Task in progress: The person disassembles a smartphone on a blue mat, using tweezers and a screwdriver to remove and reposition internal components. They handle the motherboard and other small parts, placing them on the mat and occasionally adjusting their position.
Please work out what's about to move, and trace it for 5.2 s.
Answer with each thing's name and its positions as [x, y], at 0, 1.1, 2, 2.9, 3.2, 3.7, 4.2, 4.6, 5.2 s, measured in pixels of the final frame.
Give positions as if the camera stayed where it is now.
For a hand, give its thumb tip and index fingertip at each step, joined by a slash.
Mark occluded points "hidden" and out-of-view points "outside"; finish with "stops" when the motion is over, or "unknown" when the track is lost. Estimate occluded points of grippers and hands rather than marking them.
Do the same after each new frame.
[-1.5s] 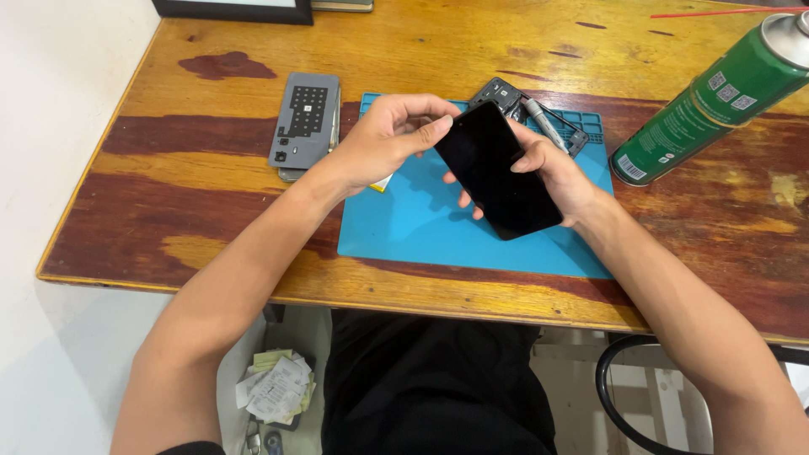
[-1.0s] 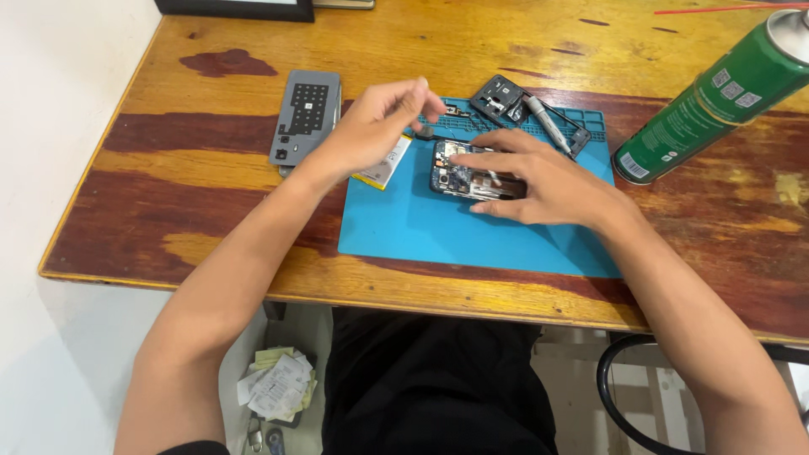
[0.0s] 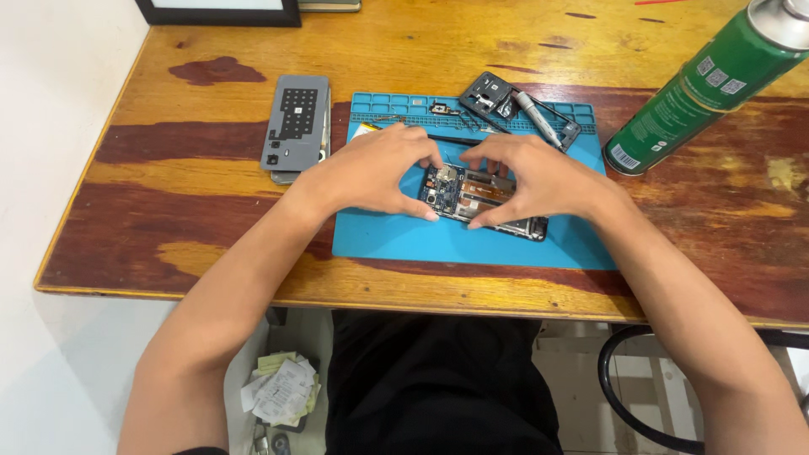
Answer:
opened smartphone: [485, 201] [477, 217] stops
left hand: [429, 222]/[432, 169] [434, 187]/[430, 181] [429, 184]/[424, 181] [424, 185]/[423, 183] [422, 183]/[422, 182] [421, 185]/[422, 183] [418, 186]/[421, 182] [426, 194]/[432, 187] [431, 186]/[428, 179]
right hand: [474, 232]/[460, 160] [484, 192]/[481, 187] [477, 192]/[458, 186] [473, 195]/[452, 185] [471, 196]/[452, 186] [472, 196]/[451, 185] [469, 198]/[450, 187] [467, 199]/[450, 188] [475, 201]/[453, 189]

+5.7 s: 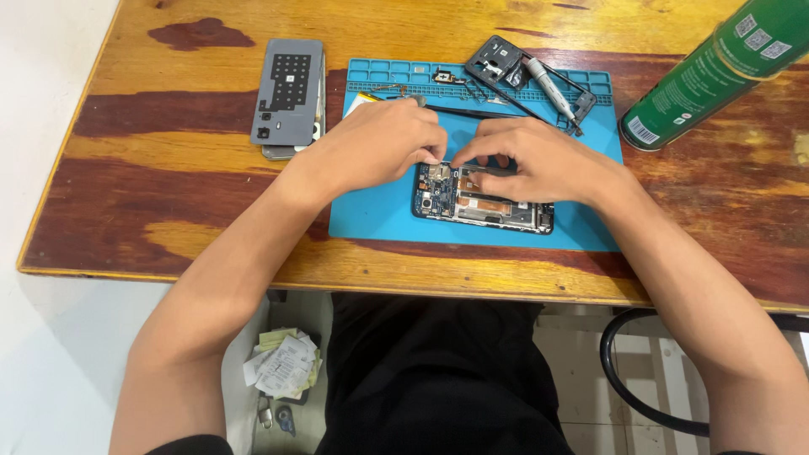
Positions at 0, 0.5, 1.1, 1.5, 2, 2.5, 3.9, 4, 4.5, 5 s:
opened smartphone: [483, 197] [483, 197] [483, 197] [483, 197] [483, 197] [483, 197] [483, 197] [483, 197] [482, 199] [485, 177]
left hand: [432, 161]/[430, 158] [430, 160]/[428, 158] [430, 155]/[428, 155] [430, 158]/[429, 156] [428, 154]/[426, 155] [426, 154]/[426, 155] [432, 152]/[430, 145] [434, 139]/[434, 136] [437, 127]/[420, 129] [460, 155]/[438, 144]
right hand: [473, 184]/[457, 168] [474, 185]/[454, 166] [473, 187]/[455, 168] [470, 189]/[453, 169] [473, 189]/[453, 169] [470, 189]/[449, 167] [469, 198]/[449, 163] [464, 213]/[451, 156] [468, 232]/[459, 163] [460, 197]/[484, 134]

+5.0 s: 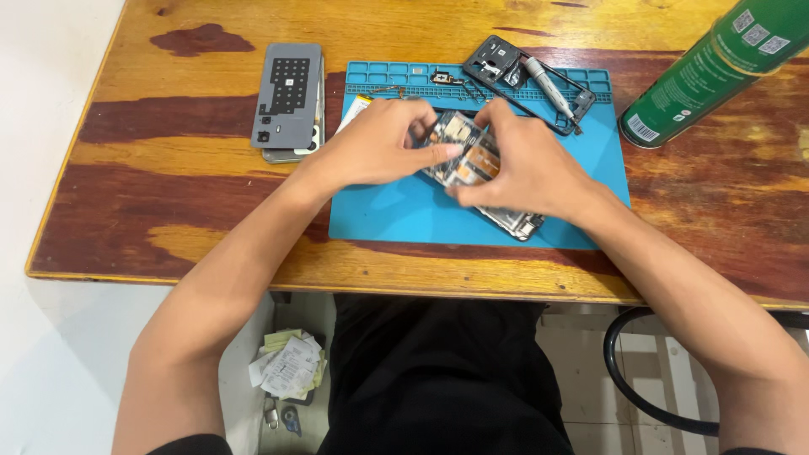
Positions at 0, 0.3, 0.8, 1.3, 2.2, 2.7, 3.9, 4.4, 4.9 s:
opened smartphone: [483, 174] [468, 162] [444, 175] [441, 177] [442, 178] [433, 182] [423, 171] [414, 142] [412, 139]
left hand: [458, 154]/[436, 142] [453, 112]/[459, 105] [462, 122]/[463, 105] [469, 128]/[457, 112] [470, 133]/[460, 118] [473, 106]/[456, 122] [455, 101]/[438, 114] [430, 62]/[415, 84] [427, 59]/[410, 80]
right hand: [458, 195]/[482, 132] [494, 117]/[479, 112] [484, 115]/[481, 139] [487, 115]/[481, 144] [489, 118]/[485, 144] [483, 128]/[478, 144] [477, 136]/[473, 107] [472, 198]/[468, 202] [461, 191]/[468, 192]

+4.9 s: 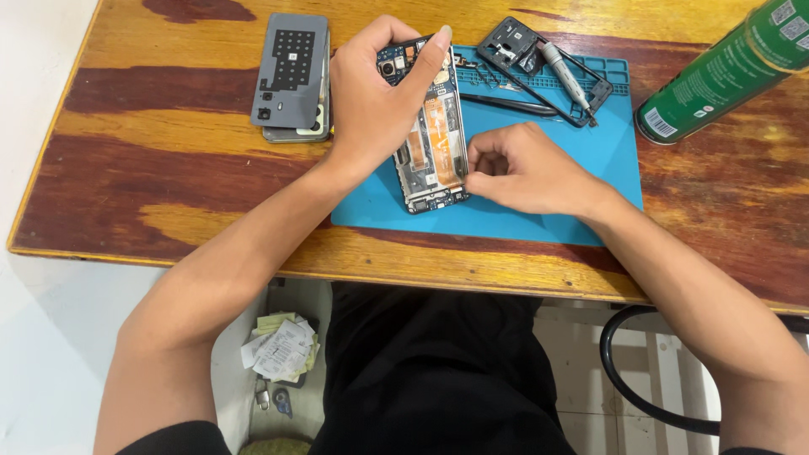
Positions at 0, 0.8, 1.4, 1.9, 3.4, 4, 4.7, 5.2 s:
opened smartphone: [423, 125] [413, 107] [410, 96] [409, 104] [444, 179] stops
silver precision screwdriver: [565, 76] [565, 76] [565, 76] [565, 76] [486, 157] [478, 162] stops
left hand: [447, 39]/[425, 62] [418, 17]/[404, 45] [395, 19]/[394, 39] [402, 16]/[401, 39] [466, 176]/[462, 151] [465, 194]/[442, 163] stops
right hand: [471, 182]/[478, 183] [477, 160]/[469, 151] [469, 137]/[474, 129] [469, 159]/[469, 143] [488, 188]/[469, 163] [473, 192]/[460, 166] [472, 186]/[458, 165] [467, 188]/[458, 163]

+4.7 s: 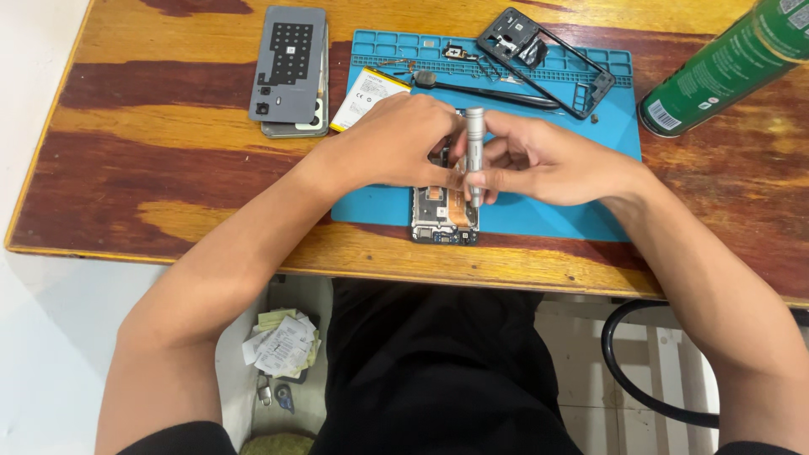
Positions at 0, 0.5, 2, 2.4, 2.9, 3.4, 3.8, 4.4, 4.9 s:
silver precision screwdriver: [475, 157] [472, 158] [513, 180] [512, 174] [497, 203] [508, 211] [504, 225] [491, 244] [496, 216]
left hand: [468, 194]/[438, 157] [462, 193]/[439, 160] [467, 193]/[444, 162] [467, 196]/[442, 163] [463, 193]/[443, 161] [446, 257]/[441, 168] [447, 250]/[445, 165] [443, 254]/[442, 166] [453, 243]/[443, 165]
right hand: [471, 182]/[456, 161] [466, 184]/[456, 159] [500, 217]/[491, 210] [496, 195]/[489, 201] [484, 233]/[466, 225] [499, 227]/[474, 221] [512, 233]/[473, 229] [505, 244]/[474, 236] [492, 234]/[458, 228]

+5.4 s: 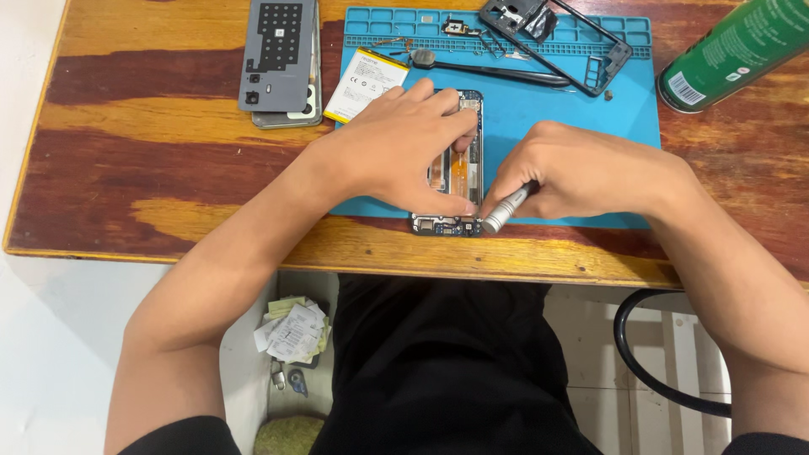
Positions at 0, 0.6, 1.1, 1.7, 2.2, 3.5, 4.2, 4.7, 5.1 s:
silver precision screwdriver: [512, 203] [496, 163] [482, 143] [477, 143] [486, 155] [508, 205] [532, 152] [535, 212] [534, 213]
left hand: [464, 219]/[450, 151] [462, 223]/[467, 126] [461, 218]/[454, 137] [465, 218]/[455, 138] [462, 222]/[461, 133] [450, 239]/[448, 151] [453, 239]/[451, 146] [451, 239]/[448, 154] [461, 234]/[447, 153]
right hand: [502, 221]/[475, 218] [484, 182]/[479, 188] [464, 148]/[465, 166] [458, 143]/[463, 168] [468, 177]/[467, 183] [494, 244]/[478, 221] [508, 191]/[507, 184] [536, 238]/[485, 221] [538, 233]/[484, 221]

